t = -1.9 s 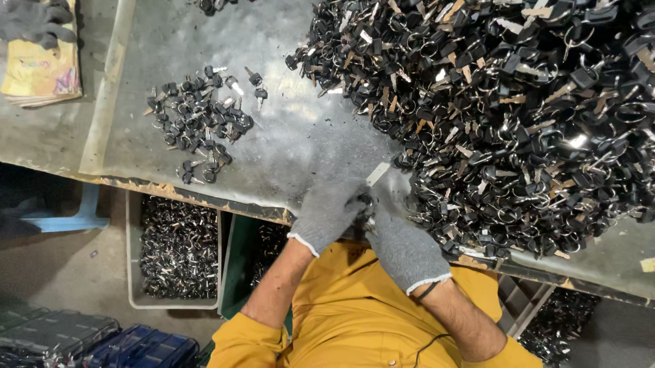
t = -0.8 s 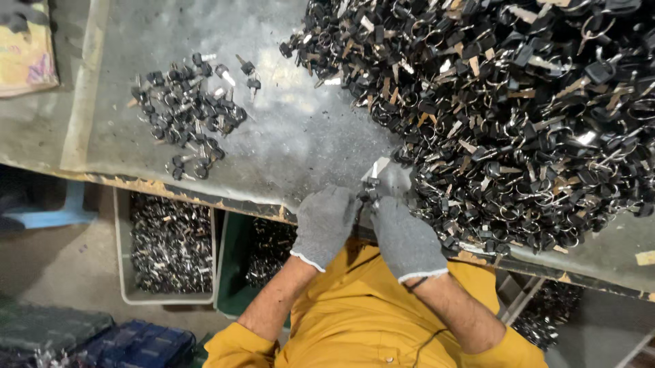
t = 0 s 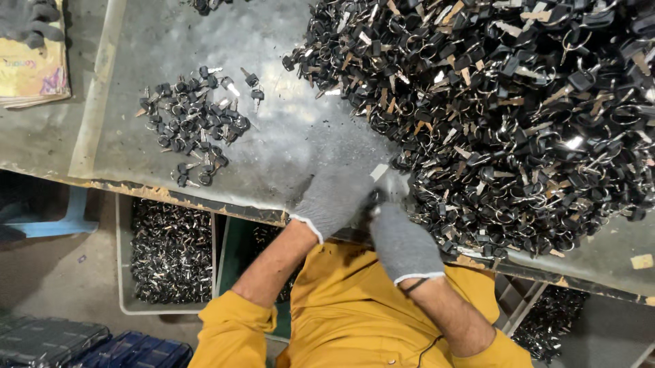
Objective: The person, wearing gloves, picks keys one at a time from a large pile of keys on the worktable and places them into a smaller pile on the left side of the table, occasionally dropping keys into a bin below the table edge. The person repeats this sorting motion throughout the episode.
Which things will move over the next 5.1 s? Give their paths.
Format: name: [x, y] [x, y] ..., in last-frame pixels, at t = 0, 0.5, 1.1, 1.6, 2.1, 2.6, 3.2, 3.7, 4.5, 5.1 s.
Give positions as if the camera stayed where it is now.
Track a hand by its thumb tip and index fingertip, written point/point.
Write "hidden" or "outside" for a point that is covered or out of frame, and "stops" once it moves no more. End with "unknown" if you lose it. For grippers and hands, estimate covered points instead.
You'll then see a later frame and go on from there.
black-headed keys on a ring: [374, 197] [363, 187] [371, 191] [365, 194] [365, 206] [365, 202] [247, 125] stops
black-headed keys on a ring: hidden hidden hidden hidden hidden hidden hidden [371, 173] [363, 192] [365, 191]
left hand: [370, 193]/[375, 182] [354, 202]/[355, 199] [357, 199]/[358, 192] [348, 208]/[357, 194] [350, 209]/[350, 204] [355, 216]/[350, 218] [378, 134]/[387, 121] [360, 196]/[365, 172] [354, 206]/[351, 201] [355, 207]/[354, 201]
right hand: [376, 224]/[386, 220] [376, 211]/[385, 207] [374, 213]/[386, 200] [371, 214]/[375, 212] [372, 220]/[384, 218] [366, 222]/[378, 216] [366, 217]/[379, 204] [374, 231]/[383, 217] [364, 220]/[377, 207] [367, 212]/[380, 210]

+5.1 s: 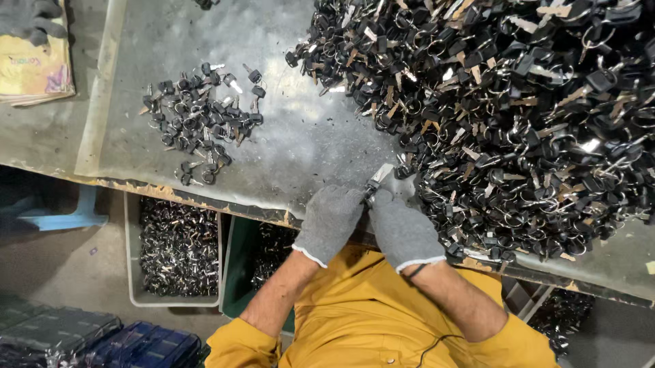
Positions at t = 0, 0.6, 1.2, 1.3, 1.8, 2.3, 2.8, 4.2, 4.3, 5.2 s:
black-headed keys on a ring: [370, 189] [380, 195] [374, 189] [376, 186] [372, 185] [369, 184] [371, 189] [373, 196] [370, 196] [246, 138]
black-headed keys on a ring: [402, 171] [402, 171] [402, 171] [402, 171] [402, 171] [402, 171] [402, 171] [402, 171] [402, 171] [378, 175]
small metal hand tool: [381, 204] [389, 205] hidden hidden hidden hidden hidden hidden [367, 210] [369, 231]
left hand: [360, 205]/[359, 199] [371, 196]/[363, 185] [355, 200]/[356, 195] [358, 201]/[359, 195] [358, 200]/[357, 198] [352, 198]/[359, 180] [357, 206]/[358, 199] [362, 217]/[355, 214] [362, 214]/[355, 211] [375, 197]/[382, 181]
right hand: [372, 211]/[385, 209] [385, 221]/[403, 208] [378, 209]/[388, 213] [378, 210]/[381, 210] [377, 203]/[388, 200] [377, 218]/[385, 211] [377, 220]/[382, 213] [381, 221]/[387, 221] [374, 218]/[380, 217] [373, 238]/[381, 228]

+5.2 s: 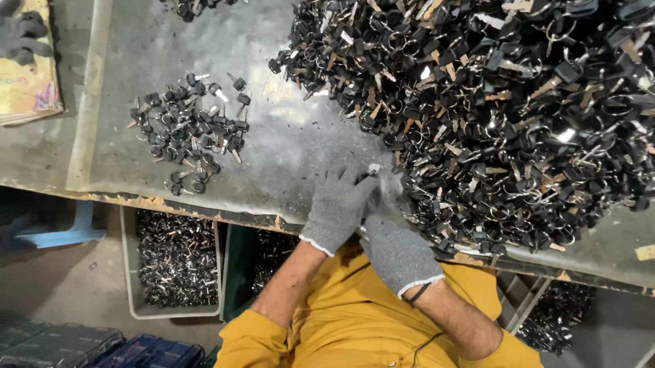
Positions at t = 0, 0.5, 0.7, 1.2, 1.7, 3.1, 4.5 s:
black-headed keys on a ring: [366, 175] [359, 192] [360, 191] [361, 195] [354, 196] [360, 181] [364, 197]
small metal hand tool: [362, 231] [368, 213] [366, 199] [359, 209] [351, 220] hidden [370, 209]
left hand: [366, 197]/[372, 181] [354, 199]/[340, 171] [350, 202]/[349, 188] [352, 199]/[353, 196] [336, 187]/[357, 167] [353, 193]/[356, 175] [351, 205]/[347, 203]
right hand: [366, 238]/[374, 227] [366, 226]/[378, 210] [365, 215]/[379, 190] [374, 204]/[382, 198] [345, 231]/[360, 217] [367, 207]/[379, 206] [370, 217]/[378, 211]

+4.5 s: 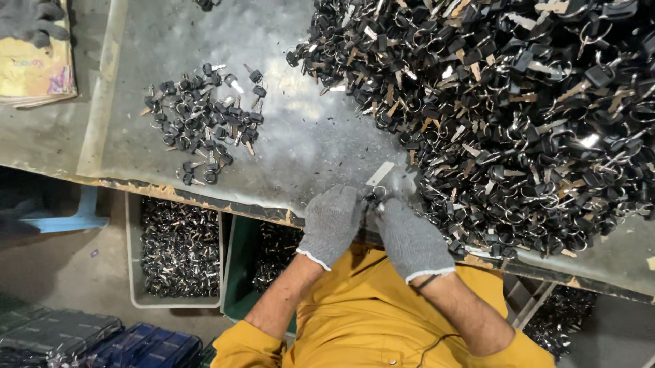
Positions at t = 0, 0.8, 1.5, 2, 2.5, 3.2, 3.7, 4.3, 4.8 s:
black-headed keys on a ring: [375, 195] [358, 186] [241, 157] stops
black-headed keys on a ring: hidden hidden hidden [373, 174] [368, 178] [376, 184] [382, 188] stops
left hand: [361, 203]/[356, 201] [346, 191]/[336, 197] [391, 137]/[389, 121] [342, 161]/[339, 139] [382, 180]/[382, 165] [381, 201]/[398, 187] [375, 201]/[379, 182] [360, 201]/[363, 195] [364, 202]/[364, 196]
right hand: [379, 216]/[387, 210] [375, 213]/[390, 203] [371, 221]/[385, 206] [373, 223]/[383, 195] [379, 232]/[387, 192] [380, 232]/[383, 212] [386, 220]/[403, 204] [382, 207]/[385, 204] [379, 213]/[391, 204]

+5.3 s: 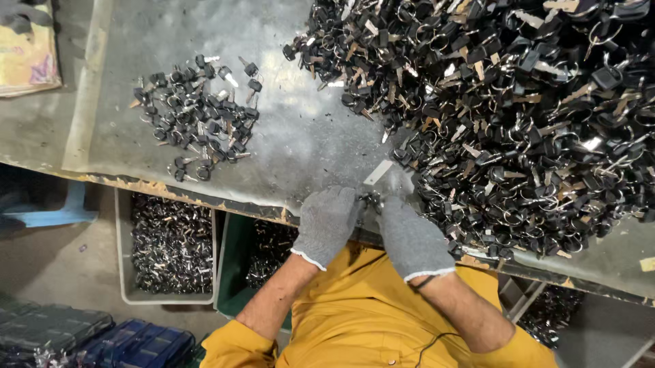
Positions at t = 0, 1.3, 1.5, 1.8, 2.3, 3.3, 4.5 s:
black-headed keys on a ring: [369, 199] [365, 193] [363, 191] [370, 191] [364, 186] [368, 194] [252, 134]
left hand: [360, 205]/[353, 200] [360, 211]/[349, 209] [351, 190]/[355, 168] [351, 197]/[346, 181] [353, 202]/[356, 196] [358, 207]/[349, 211] [356, 202]/[355, 193]
right hand: [379, 218]/[389, 215] [374, 213]/[387, 206] [361, 223]/[372, 207] [379, 217]/[398, 194] [369, 210]/[385, 206] [368, 217]/[377, 205] [373, 213]/[386, 203]

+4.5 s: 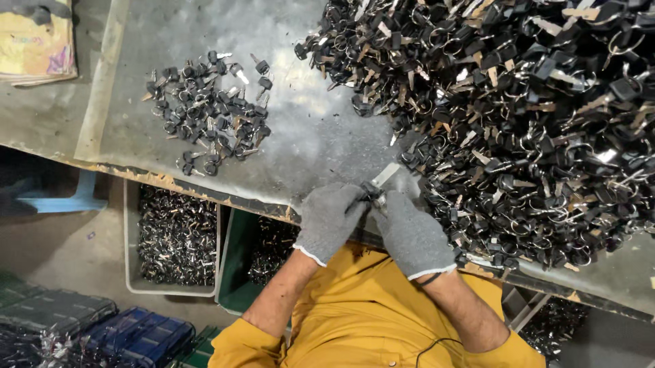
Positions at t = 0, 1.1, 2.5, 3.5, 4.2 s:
left hand: [362, 204]/[361, 195] [357, 205]/[370, 183] [363, 203]/[365, 196] [361, 200]/[368, 191] [363, 208]/[360, 205]
right hand: [378, 216]/[392, 206] [382, 222]/[389, 205] [384, 214]/[387, 209] [379, 206]/[388, 199] [380, 221]/[394, 220]

